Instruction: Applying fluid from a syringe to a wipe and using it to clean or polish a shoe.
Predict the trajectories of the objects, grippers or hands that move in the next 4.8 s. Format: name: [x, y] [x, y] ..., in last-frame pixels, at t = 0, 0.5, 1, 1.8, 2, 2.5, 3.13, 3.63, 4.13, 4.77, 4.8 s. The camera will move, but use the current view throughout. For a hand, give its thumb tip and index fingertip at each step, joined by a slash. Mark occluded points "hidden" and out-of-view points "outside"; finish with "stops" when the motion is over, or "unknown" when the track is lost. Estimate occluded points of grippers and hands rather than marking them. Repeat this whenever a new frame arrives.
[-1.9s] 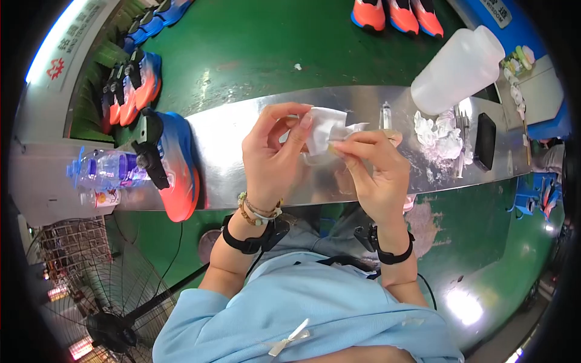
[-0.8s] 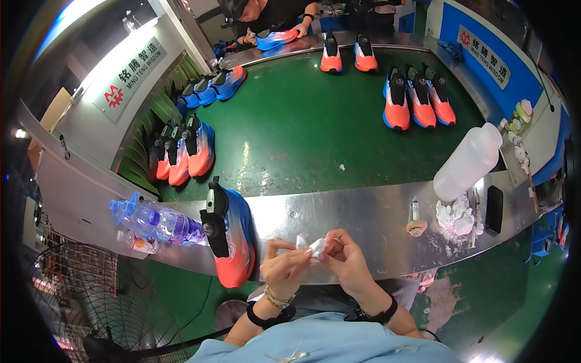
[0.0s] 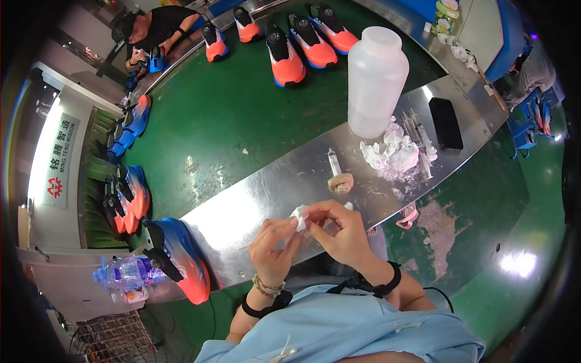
white wipe: [300, 217] [291, 228] [276, 225] [278, 248] [278, 251] [275, 237] [258, 218] [275, 217] [267, 189] [295, 238] [296, 237]
left hand: [297, 233]/[294, 220] [288, 235]/[286, 227] [266, 232]/[258, 228] [277, 255]/[274, 248] [276, 250]/[273, 243] [257, 240]/[257, 232] [233, 225]/[238, 221] [254, 228]/[241, 212] [253, 236]/[247, 226] [274, 250]/[278, 234] [275, 251]/[281, 237]
right hand: [309, 224]/[307, 214] [301, 240]/[298, 219] [302, 229]/[304, 200] [283, 261]/[282, 229] [286, 264]/[275, 242] [290, 263]/[286, 247] [292, 265]/[294, 249] [294, 269]/[297, 255] [296, 243]/[308, 203] [288, 252]/[287, 225] [288, 253]/[286, 228]

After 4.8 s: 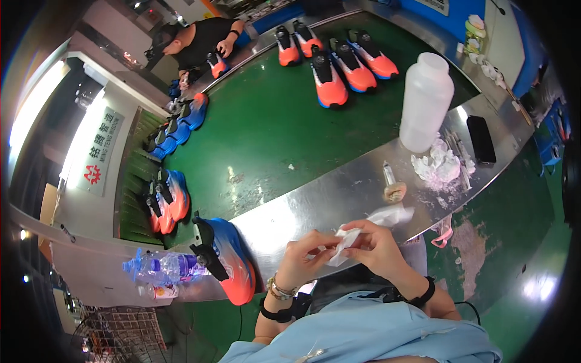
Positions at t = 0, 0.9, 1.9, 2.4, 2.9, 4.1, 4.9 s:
white wipe: [352, 238] [330, 214] [355, 209] [357, 230] [336, 239] [339, 202] [387, 216]
large syringe with plastic-wrapped plunger: [458, 162] [461, 162] [476, 176] [408, 174] [370, 178] [401, 251] [424, 213]
left hand: [331, 252]/[339, 237] [305, 231]/[301, 226] [339, 232]/[336, 224] [340, 239]/[327, 219] [326, 234]/[324, 221] [338, 231]/[341, 222] [362, 238]/[365, 226]
right hand: [344, 253]/[344, 229] [463, 152]/[457, 147] [469, 182]/[459, 160] [383, 186]/[387, 161] [343, 195]/[348, 175] [361, 228]/[370, 226] [411, 215]/[402, 218]

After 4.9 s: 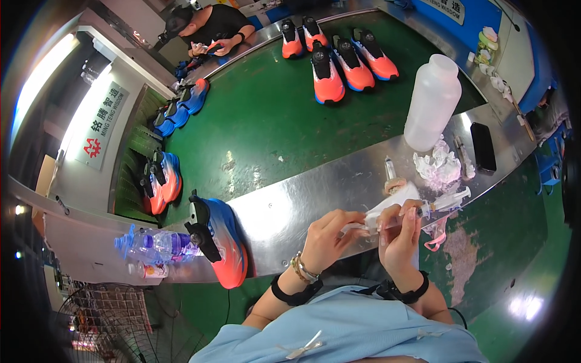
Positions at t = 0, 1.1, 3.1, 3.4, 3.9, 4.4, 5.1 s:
white wipe: [386, 209] [350, 233] [356, 234] [349, 226] [336, 251] [328, 244] [358, 233]
large syringe with plastic-wrapped plunger: [422, 210] [401, 208] [415, 215] [412, 203] [389, 206] [384, 201] [450, 197]
left hand: [359, 229]/[363, 217] [343, 224]/[348, 222] [347, 242]/[350, 230] [334, 238]/[341, 226] [325, 248]/[328, 241] [318, 239]/[322, 232] [341, 237]/[344, 230]
right hand: [411, 209]/[401, 212] [382, 211]/[376, 211] [406, 209]/[389, 202] [372, 212]/[373, 203] [360, 213]/[357, 213] [359, 209]/[355, 208] [447, 187]/[420, 185]

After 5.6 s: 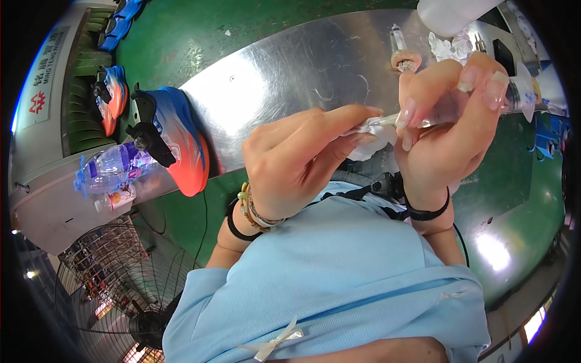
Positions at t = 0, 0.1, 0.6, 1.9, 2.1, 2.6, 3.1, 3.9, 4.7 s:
white wipe: [370, 138] [373, 122] [353, 130] [330, 123] [315, 133] [321, 136] [324, 118] [306, 70] [323, 63]
large syringe with plastic-wrapped plunger: [508, 97] [505, 95] [520, 133] [457, 84] [381, 58] [418, 48] [430, 83] [335, 124] [355, 116]
left hand: [355, 130]/[362, 111] [354, 131]/[361, 113] [356, 151]/[356, 131] [317, 132]/[318, 118] [296, 130]/[295, 116] [282, 127]/[283, 114] [285, 99]/[274, 93] [273, 65]/[286, 69] [304, 85]/[298, 68]
right hand: [507, 80]/[456, 67] [502, 64]/[454, 57] [508, 115]/[462, 108] [383, 82]/[393, 72] [329, 73]/[332, 68] [385, 52]/[378, 50] [384, 74]/[381, 66] [305, 100]/[311, 76] [321, 85]/[326, 78]

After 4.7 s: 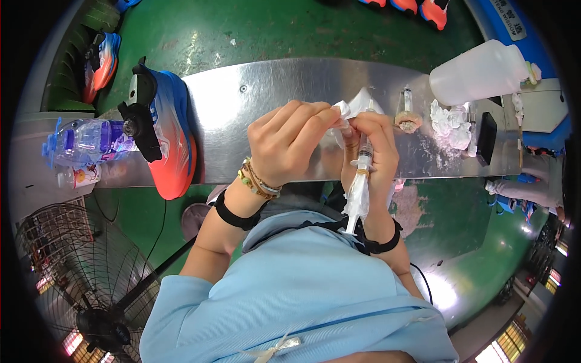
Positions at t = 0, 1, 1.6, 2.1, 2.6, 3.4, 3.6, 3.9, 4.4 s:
white wipe: [352, 111] [341, 141] [341, 143] [341, 134] [344, 127] [350, 155] [363, 144] [369, 159] [354, 167]
large syringe with plastic-wrapped plunger: [363, 165] [379, 178] [378, 183] [401, 174] [381, 181] [396, 207] [406, 207] [410, 206] [397, 195]
left hand: [328, 125]/[332, 109] [339, 123]/[323, 142] [339, 119]/[337, 141] [322, 130]/[325, 136] [328, 135]/[337, 132] [331, 150]/[332, 149] [336, 151]/[337, 152] [351, 151]/[349, 156] [338, 166]/[335, 171]
right hand: [340, 128]/[348, 124] [340, 143]/[348, 133] [345, 138]/[353, 126] [360, 137]/[363, 132] [362, 144]/[365, 126] [361, 159]/[370, 156] [364, 156]/[374, 146] [373, 160]/[382, 153] [354, 164]/[354, 160]

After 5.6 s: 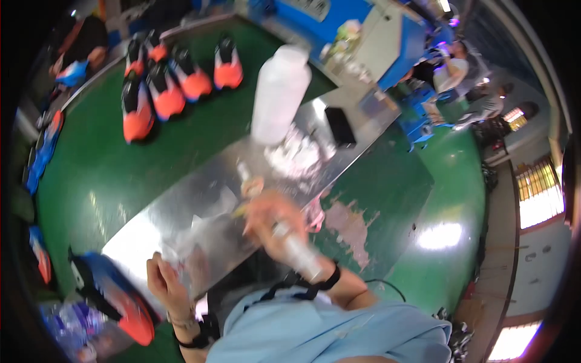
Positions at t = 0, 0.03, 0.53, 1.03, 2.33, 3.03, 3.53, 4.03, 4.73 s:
white wipe: [195, 243] [197, 230] [178, 244] [183, 261] [214, 240] [144, 245] [154, 283] [170, 290] [178, 293]
large syringe with plastic-wrapped plunger: [286, 238] [300, 228] [314, 212] [281, 187] [287, 192] stops
orange and blue running shoe: [113, 295] [113, 295] [113, 295] [113, 295] [115, 292] [163, 287] [168, 294] [168, 289] [169, 289]
left hand: [160, 257]/[170, 267] [154, 260]/[164, 269] [133, 282]/[138, 279] [183, 289]/[156, 274] [109, 285]/[84, 298] [145, 301]/[146, 294] [143, 298]/[145, 293] [148, 295]/[146, 291] [148, 292]/[146, 289]
right hand: [253, 215]/[251, 210] [263, 206]/[261, 204] [296, 196]/[288, 200] [285, 173]/[268, 167] [218, 241]/[208, 233] [151, 242]/[140, 239] [161, 274]/[150, 281] [183, 289]/[168, 288] [182, 289]/[166, 287]

